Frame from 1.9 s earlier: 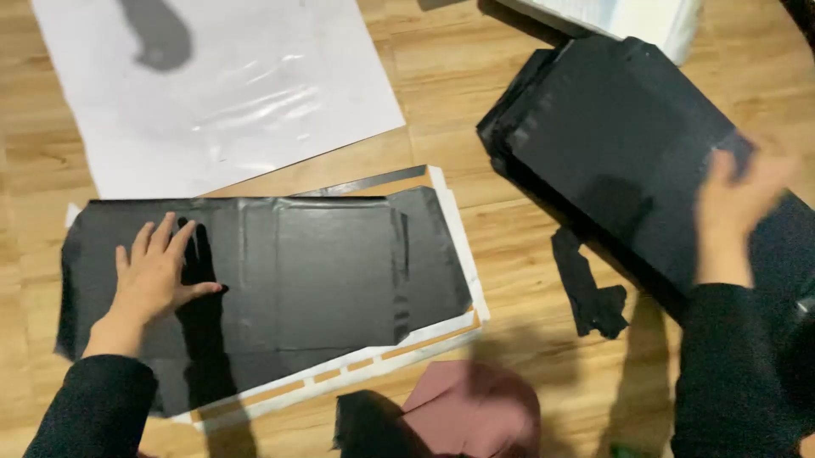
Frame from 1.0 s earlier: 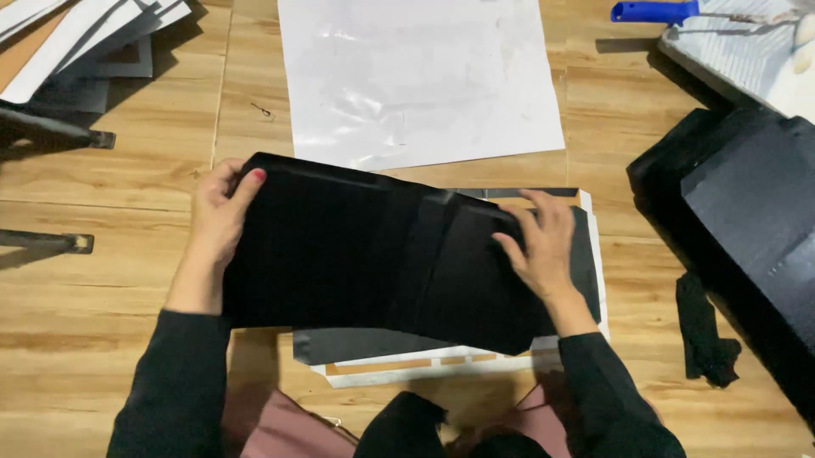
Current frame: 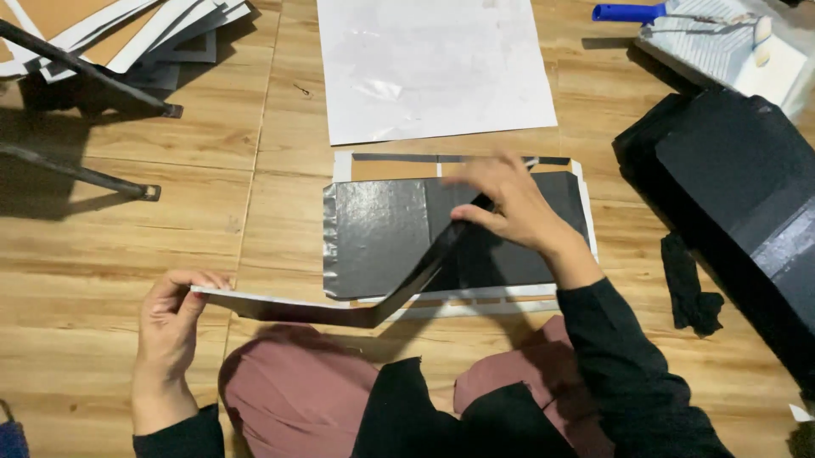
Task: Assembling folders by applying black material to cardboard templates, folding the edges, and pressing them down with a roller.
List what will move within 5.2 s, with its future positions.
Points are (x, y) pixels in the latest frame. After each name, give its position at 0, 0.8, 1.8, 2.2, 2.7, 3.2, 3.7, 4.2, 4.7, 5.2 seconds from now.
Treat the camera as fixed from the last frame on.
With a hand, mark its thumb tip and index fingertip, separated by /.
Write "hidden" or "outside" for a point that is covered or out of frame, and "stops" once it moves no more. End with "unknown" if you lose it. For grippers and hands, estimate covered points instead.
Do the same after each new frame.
black-covered cardboard folder: (376, 309) (414, 282) (430, 261) (432, 280) (403, 289) (445, 267) (452, 246) stops
black cloth: (688, 289) (688, 289) (688, 289) (688, 289) (688, 289) (688, 289) (688, 289) (652, 296) (416, 199) (411, 203)
left hand: (200, 293)/(209, 288) (372, 274)/(372, 239) (337, 254)/(336, 251) (329, 285)/(331, 275) (321, 285)/(322, 280) (386, 200)/(378, 206) (400, 188)/(368, 158) (420, 238)/(391, 199) (409, 254)/(358, 216) (405, 257)/(361, 214)
right hand: (451, 213)/(444, 184) (491, 260)/(501, 273) (561, 242)/(563, 224) (582, 277)/(590, 251) (447, 281)/(447, 274) (527, 199)/(528, 200) (531, 198)/(540, 192) (654, 287)/(665, 272) (394, 214)/(383, 202) (380, 212)/(372, 210)

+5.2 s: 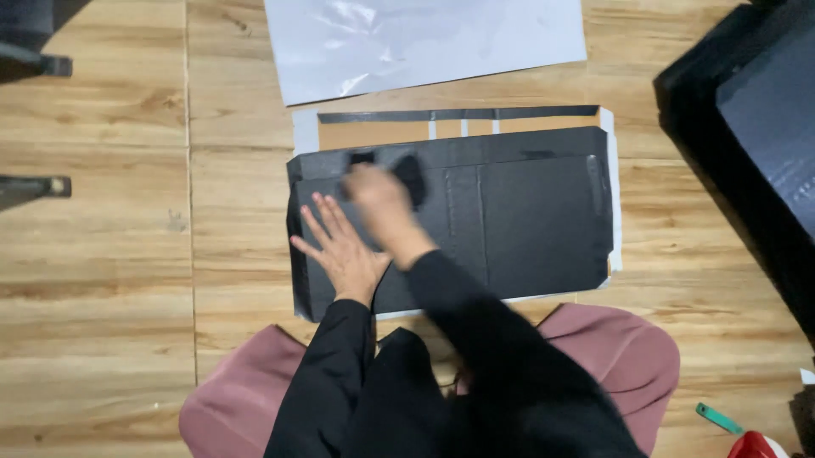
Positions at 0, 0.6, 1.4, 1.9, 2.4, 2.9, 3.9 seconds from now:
black-covered cardboard folder: (452, 229) (452, 229) (436, 278) (480, 239) (795, 211) (790, 153) (790, 153)
black-covered cardboard folder: (452, 150) (452, 150) (452, 150) (452, 150) (452, 150) (452, 150) (443, 217)
black cloth: (392, 178) (639, 216) (706, 243) stops
left hand: (390, 243)/(330, 198) (388, 230)/(329, 175) (300, 226)/(301, 208) (338, 199)/(330, 185) (706, 75)/(665, 56) (781, 165)/(709, 154) (318, 198)/(299, 151)
right hand: (355, 188)/(345, 187) (640, 196)/(659, 179) (567, 223)/(570, 206) (665, 216)/(667, 204) outside outside (501, 187)/(512, 138)

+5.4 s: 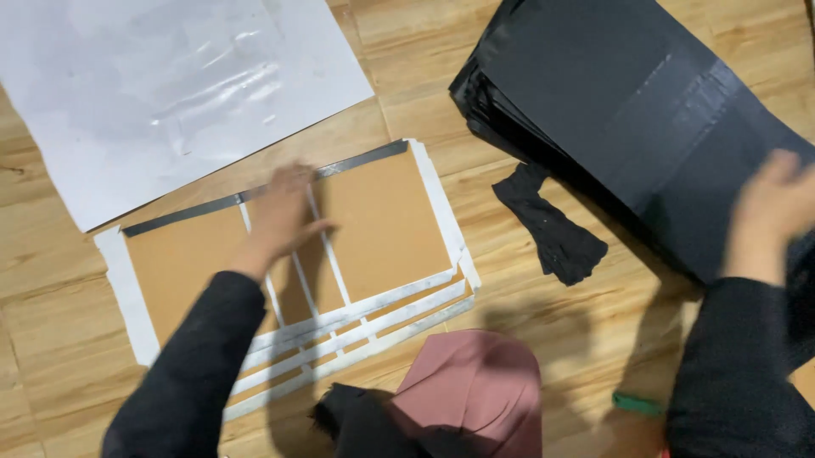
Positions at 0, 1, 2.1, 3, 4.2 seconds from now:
black-covered cardboard folder: (290, 254) (225, 234) (298, 284) (298, 284) (325, 313)
black cloth: (551, 229) (551, 229) (551, 229) (396, 173) (571, 249)
left hand: (334, 224)/(314, 173) (99, 276)/(75, 248) (267, 322)/(225, 250) (262, 317)/(187, 263) (166, 321)/(170, 315)
right hand: (784, 159)/(810, 159) (388, 196)/(332, 157) (460, 242)/(465, 220) (399, 181)/(375, 173) (437, 221)/(442, 216)

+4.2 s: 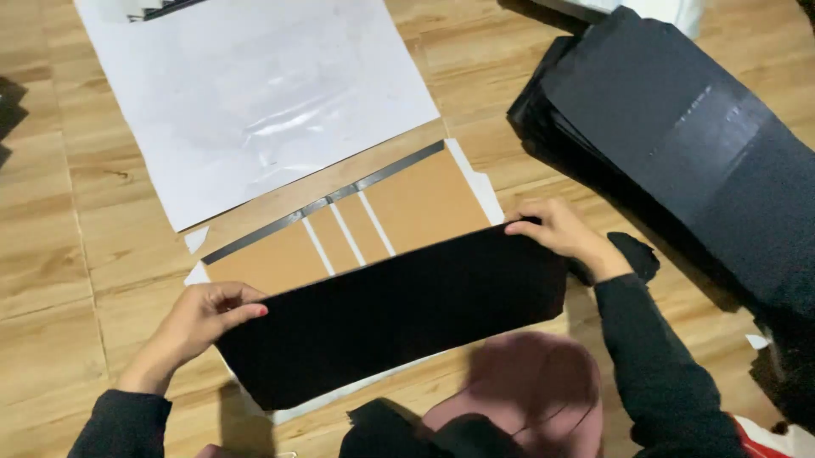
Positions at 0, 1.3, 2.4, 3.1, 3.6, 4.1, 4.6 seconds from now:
black-covered cardboard folder: (392, 316) (641, 139) stops
black-covered cardboard folder: (344, 229) (359, 266) (365, 293) stops
black cloth: (630, 258) (630, 258) (630, 258) (514, 221) (390, 196) (295, 245) (242, 252)
left hand: (265, 313)/(267, 309) (288, 284)/(252, 233) (306, 389)/(304, 338) (322, 327)/(274, 273) (317, 329)/(245, 285) (310, 343)/(252, 294) (299, 350)/(248, 304)
right hand: (506, 230)/(508, 226) (416, 220)/(395, 161) (442, 311)/(430, 306) (512, 226)/(522, 213) (414, 225)/(390, 212) (304, 266)/(291, 261) (248, 290)/(243, 291)

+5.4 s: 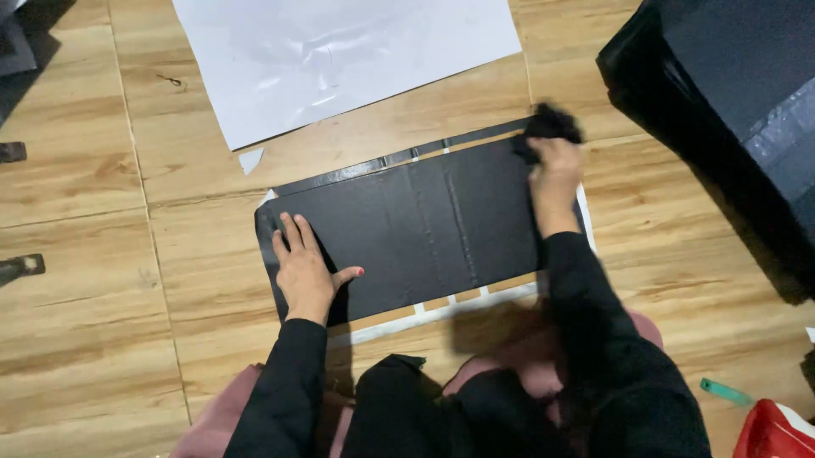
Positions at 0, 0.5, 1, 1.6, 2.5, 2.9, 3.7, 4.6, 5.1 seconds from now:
black-covered cardboard folder: (418, 229) (418, 229) (396, 237) (433, 255) (406, 187) (406, 195) (402, 200) stops
black cloth: (549, 131) (590, 135) (554, 120) (563, 171) (578, 229) (572, 198) (610, 209) (406, 235) (274, 294)
left hand: (361, 275)/(298, 219) (332, 268)/(294, 192) (282, 204)/(269, 185) (360, 318)/(338, 294) (426, 249)/(414, 229) (423, 250)/(411, 231) (486, 238)/(456, 196) (382, 276)/(356, 224) (349, 265)/(356, 242)
right hand: (546, 160)/(529, 146) (564, 161)/(563, 147) (510, 165)/(517, 148) (536, 198)/(546, 157) (530, 201)/(525, 200) (541, 200)/(539, 195) (659, 195)/(653, 207) (429, 268)/(421, 259) (309, 328)/(307, 328)

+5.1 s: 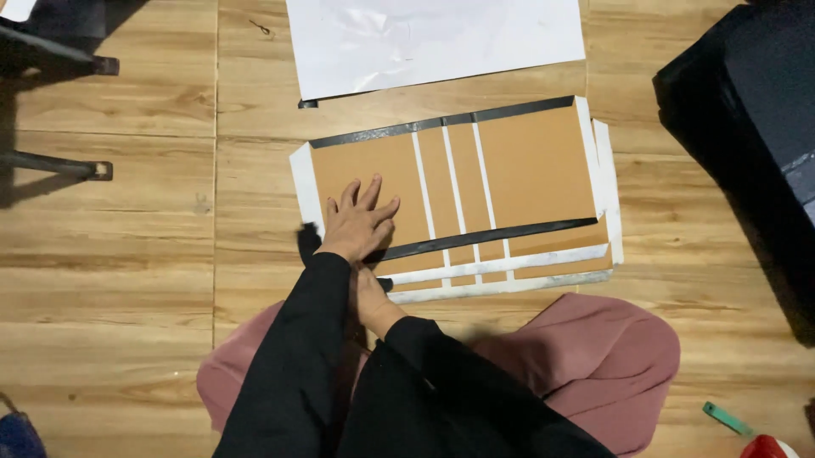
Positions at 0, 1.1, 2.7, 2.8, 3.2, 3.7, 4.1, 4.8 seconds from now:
black-covered cardboard folder: (448, 182) (442, 158) (477, 222) (470, 216) (490, 194) outside outside outside
black-covered cardboard folder: (471, 258) (471, 258) (471, 258) (471, 258) (471, 258) (471, 258) (471, 258) (466, 193)
black cloth: (309, 244) (413, 339) stops
left hand: (391, 224)/(399, 207) (425, 218)/(449, 189) (413, 221)/(457, 200) (387, 215)/(418, 194) (288, 173)/(284, 164) (735, 74)/(712, 41) (472, 268)/(483, 228) (436, 247)/(434, 248)
right hand: (340, 278)/(337, 279) (493, 207)/(482, 195) (559, 232)/(557, 209) (580, 222)/(560, 204) (670, 207)/(680, 207) outside (576, 234)/(582, 236) (507, 249)/(524, 229)

